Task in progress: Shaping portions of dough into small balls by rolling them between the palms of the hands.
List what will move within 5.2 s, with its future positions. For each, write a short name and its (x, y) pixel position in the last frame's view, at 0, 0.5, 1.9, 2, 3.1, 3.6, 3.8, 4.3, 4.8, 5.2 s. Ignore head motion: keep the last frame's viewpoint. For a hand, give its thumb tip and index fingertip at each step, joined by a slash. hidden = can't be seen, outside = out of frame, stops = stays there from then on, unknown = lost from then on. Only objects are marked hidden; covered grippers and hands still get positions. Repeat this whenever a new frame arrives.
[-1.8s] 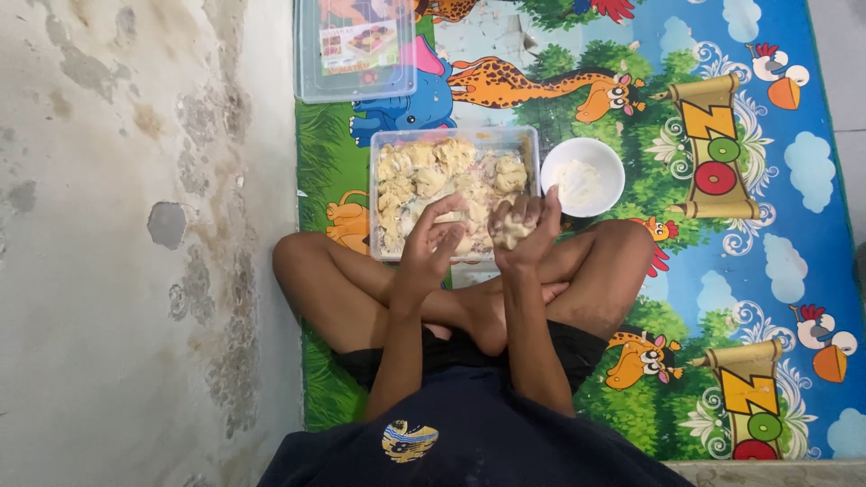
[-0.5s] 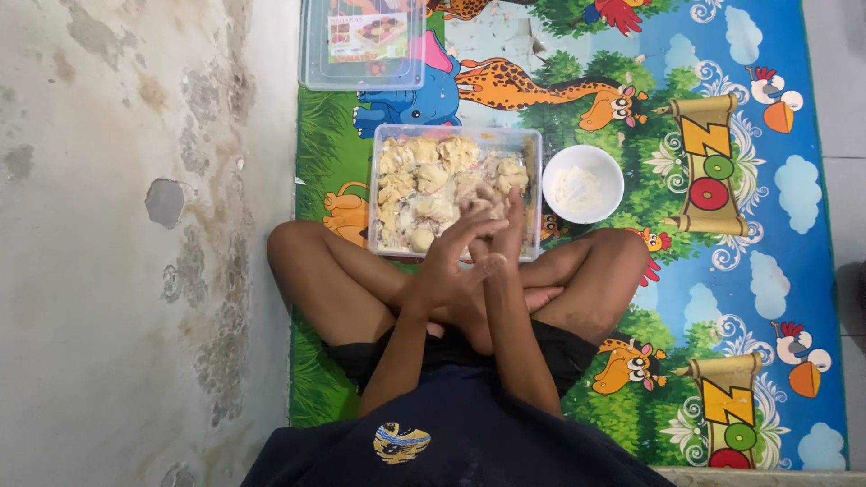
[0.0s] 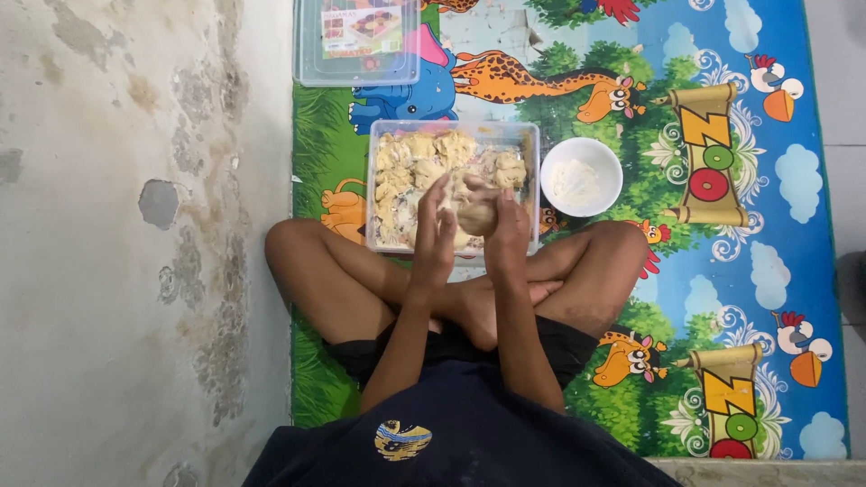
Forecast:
pale yellow dough portion: (475, 216) (427, 233) (535, 239) (541, 247) (457, 287) (455, 278) (454, 279) (454, 279) (467, 267) (468, 281)
left hand: (451, 212)/(446, 176) (405, 193)/(424, 217) (568, 384)/(558, 292) (566, 387)/(562, 299) (429, 261)/(458, 238) (454, 275)/(444, 223) (461, 283)/(436, 224) (458, 274)/(433, 217) (471, 289)/(460, 226) (444, 245)/(469, 251)
right hand: (509, 185)/(471, 192) (483, 189)/(467, 192) (572, 220)/(550, 231) (579, 225)/(555, 236) (441, 321)/(448, 250) (440, 326)/(447, 252) (444, 318)/(453, 257) (446, 302)/(451, 250) (455, 280)/(466, 236) (444, 340)/(423, 240)

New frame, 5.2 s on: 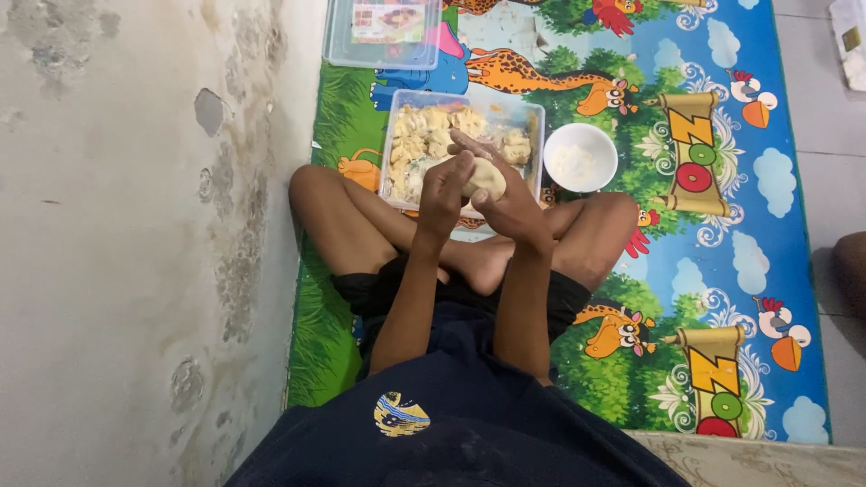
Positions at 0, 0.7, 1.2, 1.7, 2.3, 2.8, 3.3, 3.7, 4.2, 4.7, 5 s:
pale yellow dough portion: (484, 180) (459, 172) (478, 158) (488, 186) (474, 160) (482, 167) (472, 150) (489, 155) (470, 157) (485, 166) (475, 166)
left hand: (462, 156)/(484, 168) (429, 151)/(470, 161) (469, 157)/(476, 126) (481, 157)/(494, 164) (448, 138)/(460, 125) (480, 156)/(478, 126) (448, 140)/(467, 124) (473, 169)/(495, 159) (450, 145)/(469, 138) (480, 174)/(495, 151) (459, 158)/(480, 170)
right hand: (466, 201)/(449, 134) (460, 191)/(467, 117) (485, 154)/(476, 125) (489, 215)/(476, 119) (476, 182)/(486, 116) (477, 159)/(475, 135) (492, 165)/(489, 128) (477, 163)/(473, 146) (469, 200)/(488, 125) (486, 165)/(484, 179) (487, 172)/(485, 208)

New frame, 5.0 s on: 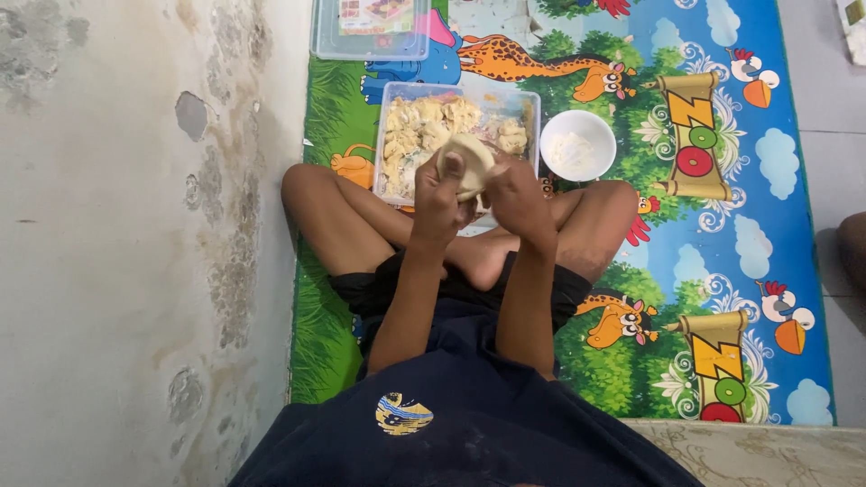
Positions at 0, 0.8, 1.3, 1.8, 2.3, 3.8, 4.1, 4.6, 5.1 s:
pale yellow dough portion: (467, 164) (465, 160) (477, 142) (478, 139) (471, 150) (482, 143) (489, 137) (483, 158) (462, 155)
left hand: (450, 156)/(472, 167) (460, 158)/(473, 132) (473, 172)/(473, 123) (452, 159)/(473, 129) (456, 144)/(474, 154) (463, 159)/(467, 128) (453, 155)/(474, 120) (453, 156)/(476, 139) (454, 151)/(464, 116)
right hand: (479, 169)/(479, 206) (486, 175)/(465, 163) (483, 143)/(479, 168) (487, 141)/(483, 165) (466, 174)/(472, 168) (478, 168)/(475, 163) (496, 139)/(482, 159) (468, 171)/(465, 158) (458, 189)/(456, 123)

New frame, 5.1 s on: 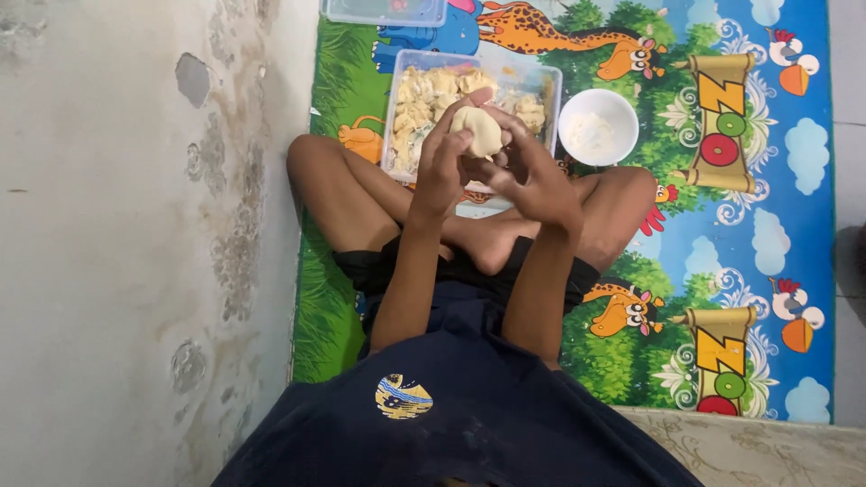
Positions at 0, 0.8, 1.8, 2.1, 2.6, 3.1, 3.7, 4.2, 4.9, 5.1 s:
pale yellow dough portion: (476, 133) (468, 119) (515, 135) (446, 131) (428, 128) (433, 158) (549, 124) (536, 158) (487, 159) (477, 159)
left hand: (468, 128)/(480, 90) (459, 119)/(469, 128) (501, 167)/(505, 113) (472, 130)/(448, 102) (417, 109)/(427, 87) (429, 118)/(416, 147) (513, 174)/(531, 138) (481, 141)/(491, 129) (501, 203)/(508, 128) (503, 162)/(519, 157)
right hand: (470, 170)/(472, 97) (473, 142)/(495, 81) (580, 126)/(539, 96) (515, 157)/(490, 95) (562, 116)/(560, 93) (507, 127)/(496, 112) (548, 105)/(533, 115) (597, 128)/(555, 139) (499, 151)/(518, 103) (491, 159)/(485, 120)

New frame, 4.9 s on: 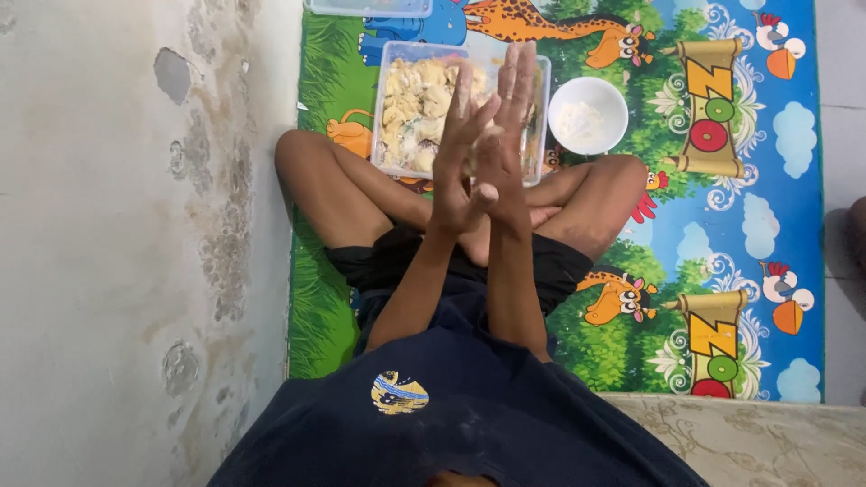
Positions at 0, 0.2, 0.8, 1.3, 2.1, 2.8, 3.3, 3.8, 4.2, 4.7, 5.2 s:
pale yellow dough portion: (476, 146) (466, 147) (447, 145) (524, 129) (481, 122) (393, 141) (452, 151) (529, 121) (503, 133) (513, 134) (511, 133)
left hand: (490, 190)/(496, 113) (492, 147)/(508, 142) (419, 112)/(433, 134) (491, 147)/(501, 101) (445, 135)/(465, 90) (412, 131)/(411, 144) (416, 116)/(496, 109) (535, 203)/(501, 122) (458, 119)/(467, 94) (457, 110)/(450, 100) (422, 122)/(416, 123)
right hand: (488, 138)/(507, 89) (481, 147)/(474, 107) (505, 112)/(497, 67) (566, 103)/(535, 120) (543, 93)/(490, 88) (524, 120)/(501, 117) (463, 114)/(461, 84) (518, 96)/(510, 139) (502, 90)/(515, 64) (543, 83)/(509, 126) (529, 88)/(514, 121)

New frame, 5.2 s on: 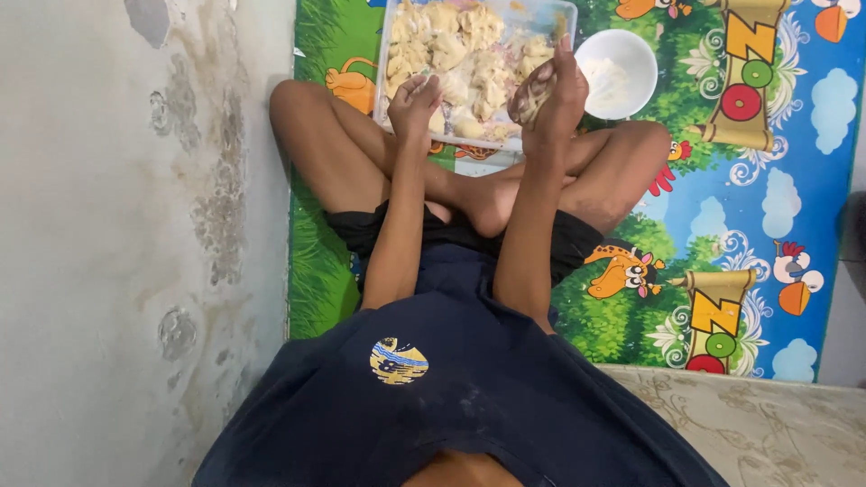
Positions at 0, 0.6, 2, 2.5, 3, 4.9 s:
pale yellow dough portion: (536, 99) (529, 90) (456, 67) (513, 59) (470, 26) (498, 50)
left hand: (434, 78)/(427, 78) (438, 69)/(443, 70) (429, 51)/(456, 8) (489, 40)/(502, 16) outside (492, 25)/outside
right hand: (562, 46)/(540, 85) (554, 43)/(539, 67) (468, 33)/outside (511, 20)/outside (491, 107)/outside (495, 50)/outside

